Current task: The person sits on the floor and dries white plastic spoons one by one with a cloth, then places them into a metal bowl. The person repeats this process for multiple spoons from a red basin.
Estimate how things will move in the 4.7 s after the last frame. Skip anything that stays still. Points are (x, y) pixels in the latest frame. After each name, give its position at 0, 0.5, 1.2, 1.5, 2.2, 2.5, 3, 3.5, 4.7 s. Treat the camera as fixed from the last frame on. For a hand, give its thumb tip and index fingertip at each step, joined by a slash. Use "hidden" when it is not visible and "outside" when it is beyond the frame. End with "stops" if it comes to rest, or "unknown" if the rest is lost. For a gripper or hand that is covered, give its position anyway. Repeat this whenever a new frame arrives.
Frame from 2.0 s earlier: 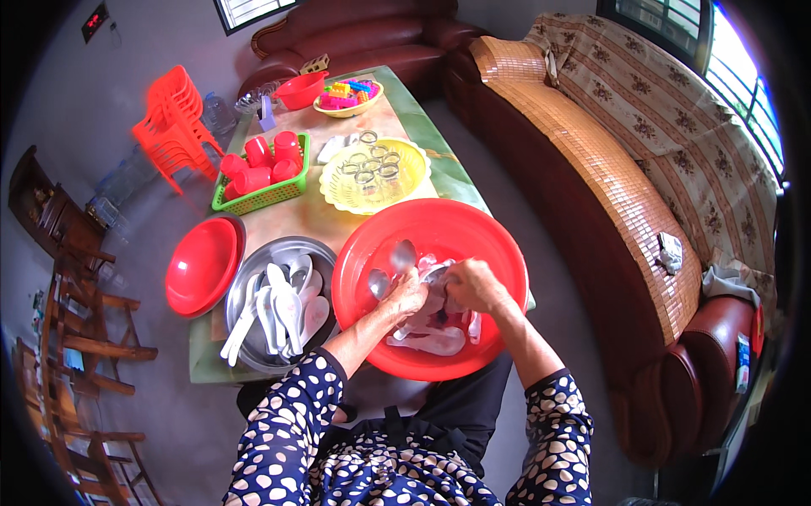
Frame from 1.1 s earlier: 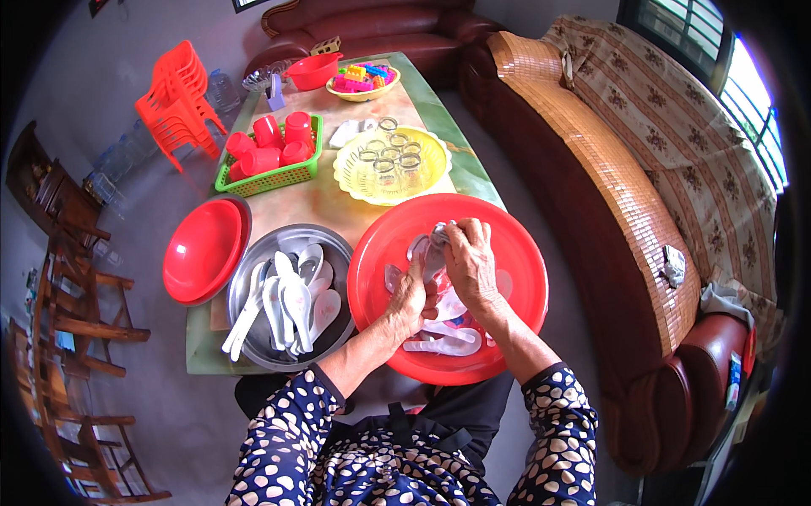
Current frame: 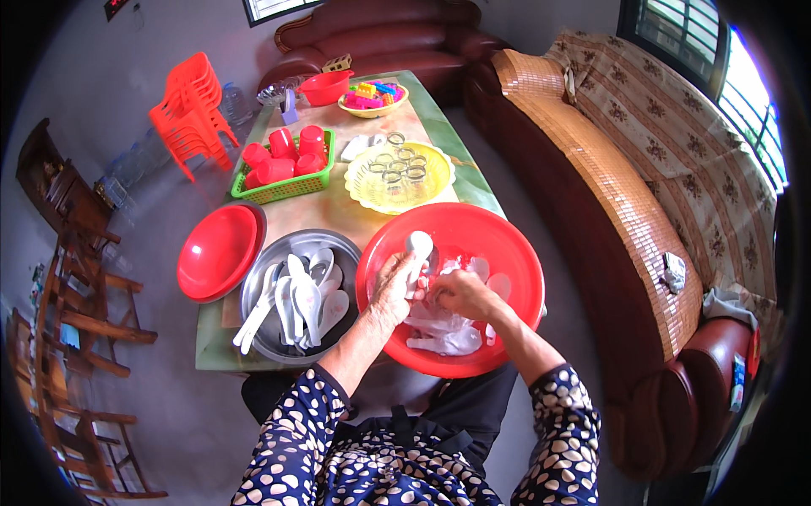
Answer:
small grey cloth: (444, 281) (427, 241) (450, 244) (444, 282) (423, 255) (422, 299) (425, 263) (437, 271) (432, 282)
left hand: (411, 251)/(419, 253) (433, 263)/(436, 258) (423, 261)/(431, 254) (400, 246)/(417, 250) (406, 248)/(436, 247) (400, 242)/(428, 244) (397, 245)/(434, 250) (408, 246)/(434, 266) (415, 252)/(435, 256)
right hand: (443, 295)/(433, 284) (438, 245)/(432, 227) (456, 261)/(458, 249) (448, 284)/(446, 272) (422, 265)/(420, 251) (430, 309)/(422, 299) (423, 272)/(423, 257) (439, 288)/(435, 276) (422, 283)/(421, 276)

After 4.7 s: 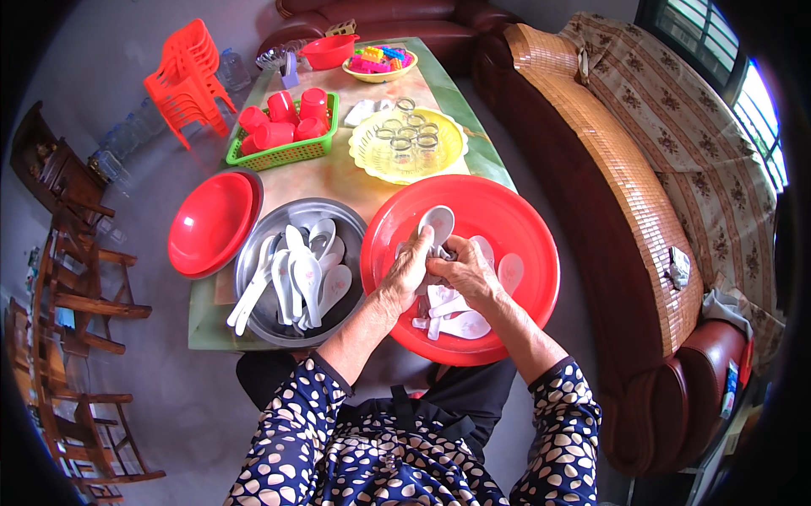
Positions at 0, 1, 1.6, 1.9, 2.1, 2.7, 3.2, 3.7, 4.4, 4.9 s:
small grey cloth: (440, 259) (442, 274) (461, 260) (461, 267) (461, 268) (470, 253) (441, 262) (460, 221) (431, 224) (435, 264)
white plastic soup spoon: (435, 231) (417, 213) (414, 226) (295, 250) (276, 269) (283, 276) hidden hidden hidden hidden
white plastic soup spoon: hidden hidden (438, 295) (438, 295) (438, 295) (438, 295) (438, 295) (430, 243) (422, 247) (430, 238)
left hand: (422, 226)/(442, 231) (422, 223)/(440, 228) (405, 247)/(408, 268) (290, 274)/(285, 273) (273, 292)/(258, 266) (295, 288)/(268, 267) (412, 296)/(404, 276) (420, 253)/(413, 246) (411, 229)/(432, 244) (414, 224)/(443, 256)
right hand: (429, 261)/(428, 252) (439, 284)/(434, 276) (453, 259)/(450, 251) (454, 262)/(451, 254) (455, 263)/(452, 258) (464, 249)/(468, 230) (443, 274)/(438, 261) (452, 232)/(455, 216) (431, 237)/(439, 219) (436, 263)/(431, 255)

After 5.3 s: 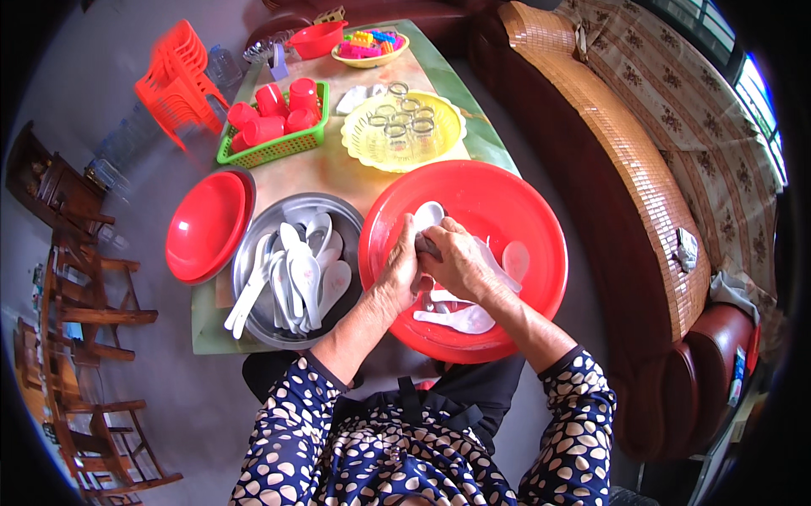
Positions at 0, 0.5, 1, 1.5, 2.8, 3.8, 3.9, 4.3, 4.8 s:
small grey cloth: (428, 244) (461, 255) (437, 205) (441, 219) (457, 225) (445, 214) (440, 215) (436, 244) (460, 237)
white plastic soup spoon: (426, 223) (424, 233) (443, 238) (442, 248) (446, 229) (426, 243) (427, 243) (430, 231) (428, 236)
left hand: (412, 215)/(439, 233) (419, 237)/(427, 245) (445, 238)/(447, 268) (435, 232)/(453, 258) (458, 249)/(464, 244) (406, 217)/(446, 222) (409, 218)/(447, 218) (404, 217)/(447, 221) (402, 218)/(442, 218)
right hand: (426, 257)/(426, 242) (465, 259)/(459, 239) (452, 213)/(445, 194) (458, 237)/(457, 216) (475, 242)/(464, 210) (441, 229)/(452, 197) (437, 232)/(448, 199) (444, 260)/(434, 235) (464, 254)/(459, 226)

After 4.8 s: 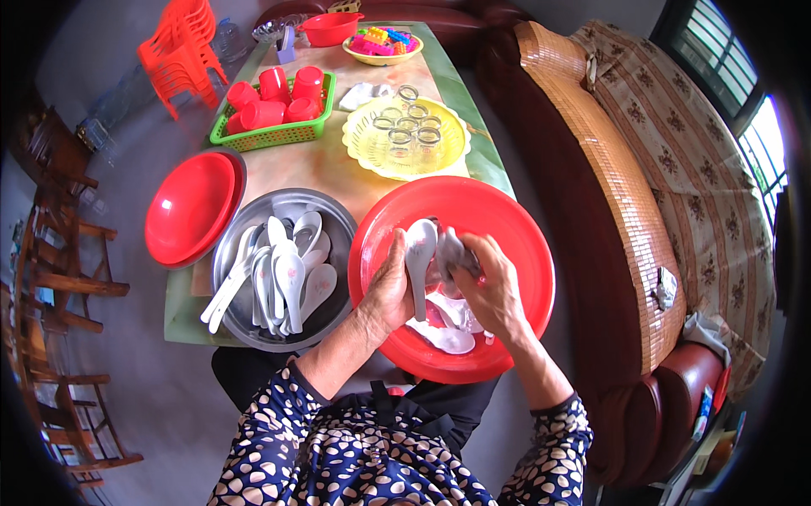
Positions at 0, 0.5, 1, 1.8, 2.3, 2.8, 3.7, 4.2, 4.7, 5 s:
small grey cloth: (454, 257) (428, 295) (435, 276) (459, 266) (460, 247) (472, 258) (449, 287) (461, 283) (497, 291) (482, 298)
white plastic soup spoon: (419, 250) (417, 251) (412, 244) (429, 256) (432, 245) (447, 251) (296, 256) (288, 258) (290, 272) (290, 272)
left hand: (397, 229)/(436, 234) (398, 231)/(429, 234) (409, 238)/(431, 244) (429, 254)/(444, 259) (443, 268)/(445, 269) (440, 252)/(441, 231) (297, 257)/(290, 248) (313, 273)/(303, 264) (356, 294)/(348, 285) (436, 297)/(429, 290)
right hand: (456, 274)/(455, 246) (437, 308)/(424, 283) (421, 283)/(427, 259) (452, 283)/(460, 258) (456, 257)/(463, 231) (469, 257)/(470, 241) (444, 297)/(447, 276) (457, 291)/(461, 274) (495, 302)/(499, 282) (484, 311)/(488, 294)

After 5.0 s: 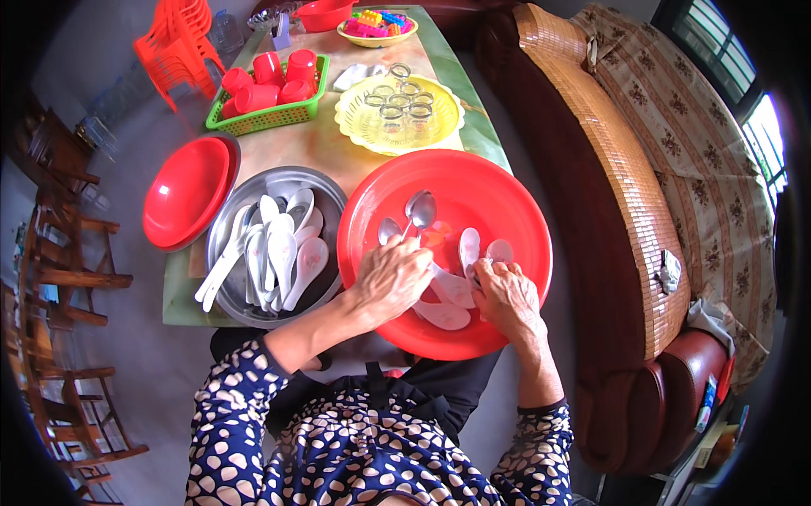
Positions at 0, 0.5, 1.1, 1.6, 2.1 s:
small grey cloth: (476, 275) (491, 252) (469, 220) (432, 231) (431, 203)
white plastic soup spoon: (469, 249) (462, 251) (432, 222) (435, 215) (420, 225)
left hand: (428, 273)/(421, 265) (451, 269)/(439, 258) (427, 244)/(424, 249) (424, 239)/(429, 248) (408, 212)/(431, 243)
right hand: (479, 287)/(483, 270) (495, 263)/(501, 244) (471, 231)/(477, 215) (437, 239)/(431, 218) (440, 217)/(447, 197)

